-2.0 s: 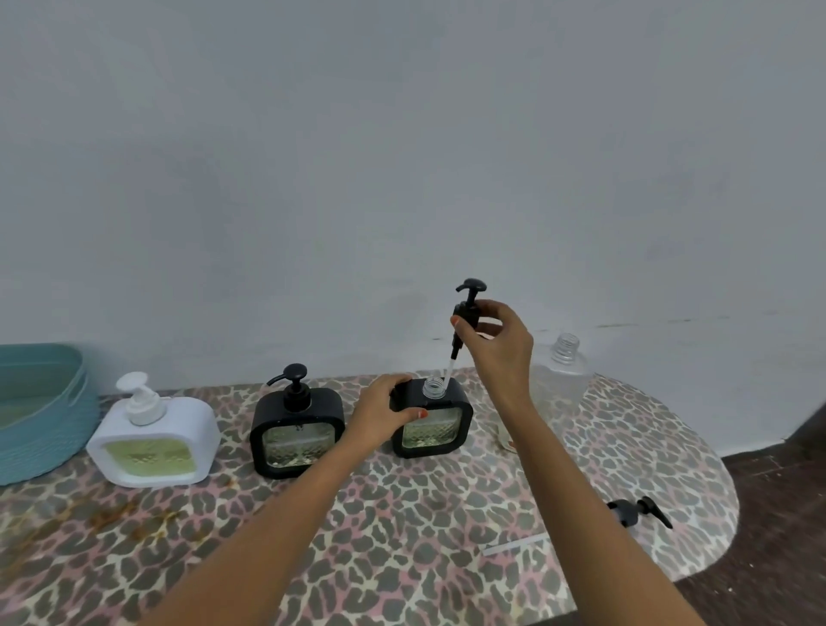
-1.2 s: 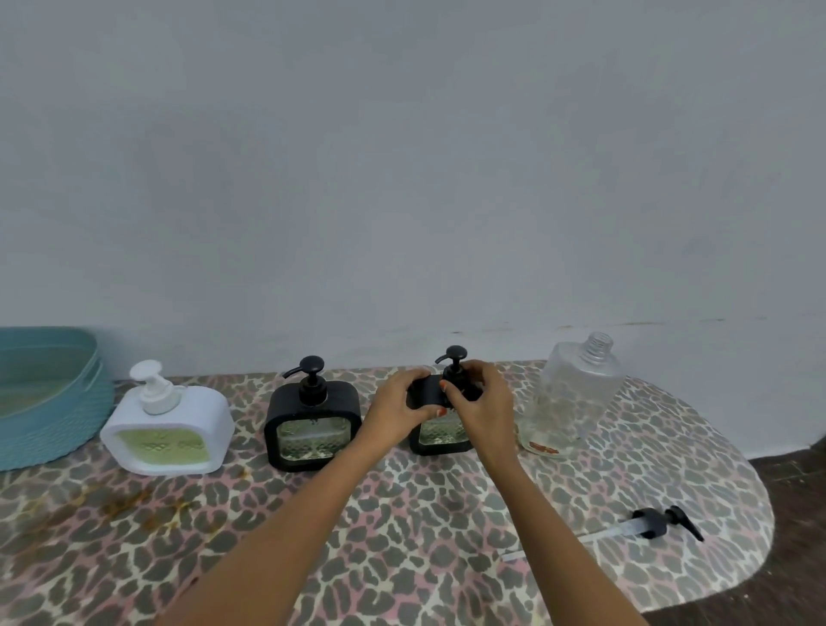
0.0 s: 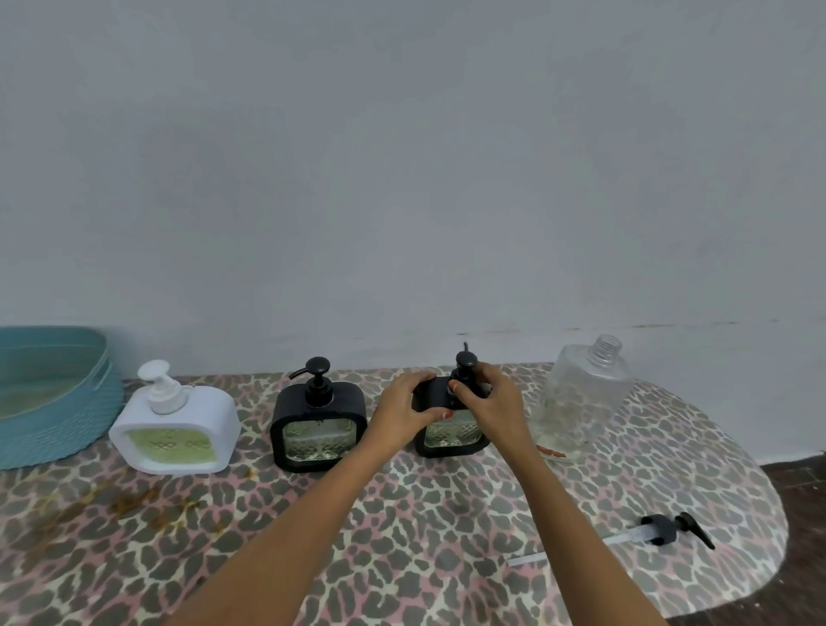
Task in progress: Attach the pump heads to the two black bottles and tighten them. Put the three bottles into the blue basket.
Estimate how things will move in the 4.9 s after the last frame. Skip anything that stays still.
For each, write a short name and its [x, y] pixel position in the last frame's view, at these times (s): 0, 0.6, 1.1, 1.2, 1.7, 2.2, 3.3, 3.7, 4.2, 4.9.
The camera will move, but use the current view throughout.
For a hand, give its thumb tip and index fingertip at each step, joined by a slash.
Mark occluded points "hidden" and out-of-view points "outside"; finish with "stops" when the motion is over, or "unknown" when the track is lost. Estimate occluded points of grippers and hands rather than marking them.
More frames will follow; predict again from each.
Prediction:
left hand: [452, 408]/[435, 370] [451, 407]/[435, 370] [450, 408]/[434, 371] [450, 408]/[434, 370] [450, 409]/[433, 370] [451, 407]/[433, 369] [449, 407]/[433, 370] [440, 406]/[428, 371] [350, 433]/[348, 389] [134, 443]/[110, 398]
right hand: [454, 380]/[458, 366] [455, 384]/[462, 364] [458, 385]/[459, 368] [451, 383]/[466, 369] [449, 385]/[465, 370] [454, 389]/[460, 368] [442, 380]/[461, 376] [470, 397]/[473, 379] [381, 416]/[378, 413] [196, 443]/[218, 410]

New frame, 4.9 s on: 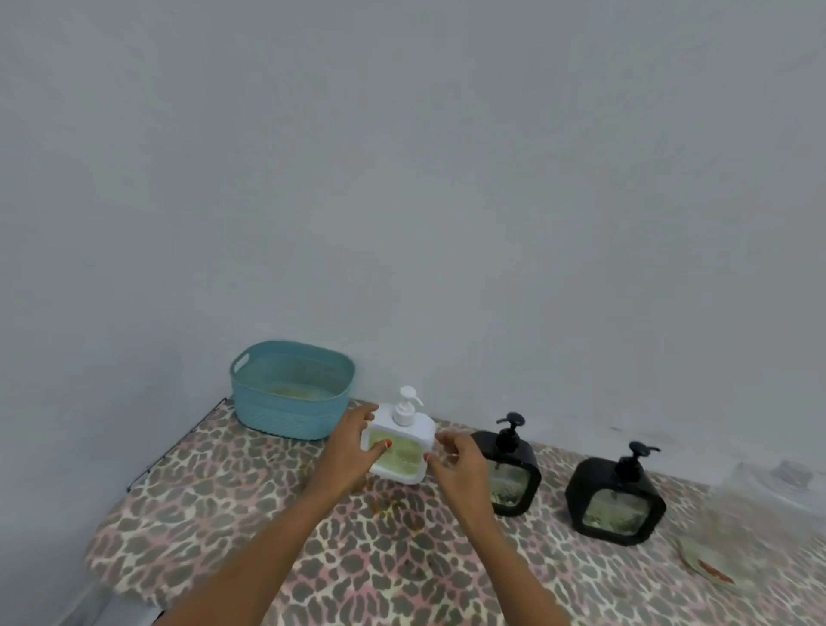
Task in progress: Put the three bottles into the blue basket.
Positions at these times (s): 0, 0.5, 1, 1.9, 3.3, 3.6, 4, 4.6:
white square soap bottle: [399, 444] [399, 447] [394, 444] [301, 345] [267, 381] [267, 376] stops
left hand: [390, 439]/[377, 404] [395, 436]/[386, 398] [388, 432]/[380, 398] [289, 335]/[265, 317] [278, 372]/[243, 369] [270, 372]/[241, 366] [294, 397]/[272, 381] [433, 453]/[414, 416]
right hand: [426, 452]/[438, 433] [406, 445]/[421, 415] [403, 442]/[416, 410] [319, 334]/[310, 300] [291, 369]/[270, 348] [302, 366]/[292, 332] [334, 384]/[335, 363] [452, 447]/[453, 428]

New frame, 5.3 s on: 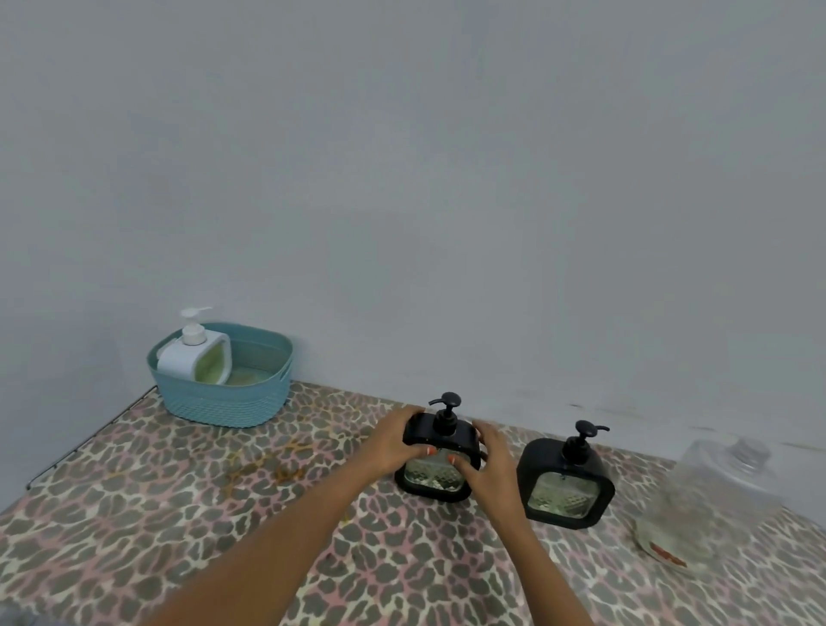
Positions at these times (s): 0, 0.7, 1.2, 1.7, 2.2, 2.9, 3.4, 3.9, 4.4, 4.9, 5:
black square soap bottle: [438, 459] [405, 416] [300, 356] [254, 337] [245, 360] [236, 358] [224, 361] stops
left hand: [433, 446]/[425, 407] [387, 406]/[382, 366] [271, 338]/[260, 303] [228, 325]/[207, 303] [228, 357]/[200, 345] [228, 359]/[202, 349] [250, 368]/[236, 346] [356, 417]/[340, 381] [511, 466]/[492, 419] [558, 475]/[552, 437] [551, 474]/[548, 437]
right hand: [448, 455]/[467, 421] [413, 410]/[427, 374] [304, 347]/[312, 309] [265, 326]/[255, 294] [252, 347]/[234, 332] [245, 348]/[235, 336] [277, 363]/[274, 346] [384, 403]/[386, 383] [559, 458]/[568, 446] [583, 484]/[607, 448] [580, 487]/[597, 448]

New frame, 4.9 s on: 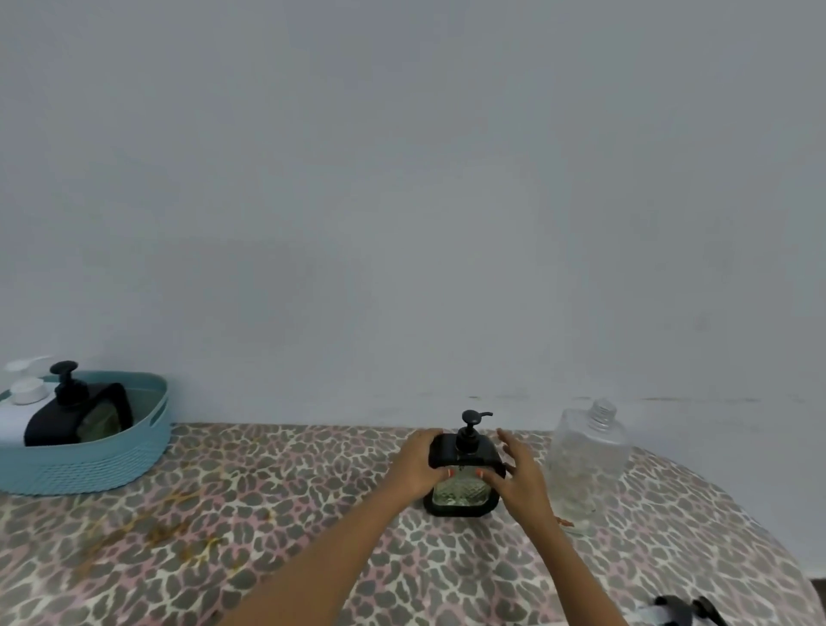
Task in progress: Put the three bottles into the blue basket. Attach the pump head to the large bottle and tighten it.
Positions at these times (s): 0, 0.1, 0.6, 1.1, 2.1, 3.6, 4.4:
small black pump head: [469, 431] [469, 432] [425, 412] [259, 366] [121, 348] [108, 383] [108, 383]
black square soap bottle: [462, 478] [462, 477] [415, 462] [242, 421] [113, 386] [118, 412] [118, 412]
left hand: [453, 467]/[446, 431] [448, 468]/[444, 432] [398, 450]/[395, 409] [225, 410]/[217, 367] [118, 380]/[75, 371] [207, 446]/[199, 418] [537, 473]/[513, 437]
right hand: [479, 471]/[498, 432] [477, 475]/[490, 434] [433, 456]/[439, 418] [269, 413]/[275, 377] [153, 358]/[124, 352] [259, 437]/[256, 421] [597, 483]/[624, 473]

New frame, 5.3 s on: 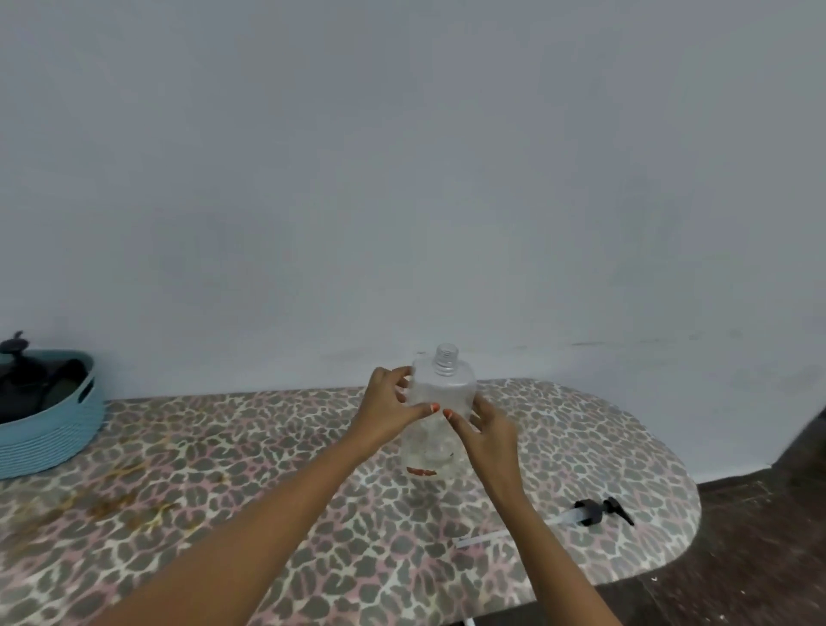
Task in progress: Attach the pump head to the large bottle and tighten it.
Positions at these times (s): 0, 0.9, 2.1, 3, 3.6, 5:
large clear plastic bottle: [436, 416] [335, 442] stops
black pump head with long tube: [587, 512] [587, 512] [536, 381] [359, 282] [331, 354] [337, 375]
left hand: [439, 402]/[414, 363] [331, 441]/[313, 392] stops
right hand: [447, 409]/[459, 386] [417, 449]/[435, 430] [528, 377]/[533, 379] [348, 292]/[366, 267] [320, 369]/[331, 339] [324, 394]/[329, 352]

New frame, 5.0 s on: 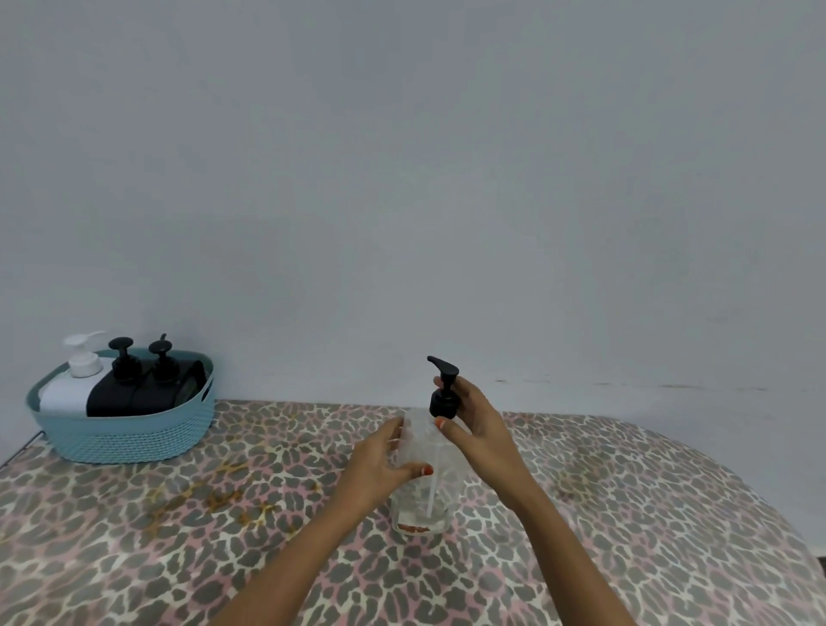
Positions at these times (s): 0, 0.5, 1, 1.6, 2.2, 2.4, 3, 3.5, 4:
large clear plastic bottle: [429, 472] [431, 471] [429, 472] [430, 472] [431, 473] [431, 474] [430, 472] [445, 460] [533, 405]
black pump head with long tube: [445, 401] [445, 402] [443, 403] [445, 405] [446, 406] [447, 407] [439, 405] [456, 397] [543, 355]
left hand: [437, 463]/[416, 412] [438, 464]/[417, 413] [437, 463]/[414, 413] [437, 464]/[416, 414] [437, 465]/[418, 413] [437, 463]/[418, 414] [430, 468]/[411, 420] [434, 513]/[414, 467] [521, 441]/[520, 413]
right hand: [433, 419]/[438, 378] [436, 414]/[432, 379] [426, 415]/[428, 375] [439, 416]/[433, 378] [440, 421]/[432, 389] [428, 419]/[435, 399] [449, 440]/[478, 410] [421, 508]/[452, 470] [529, 450]/[544, 423]

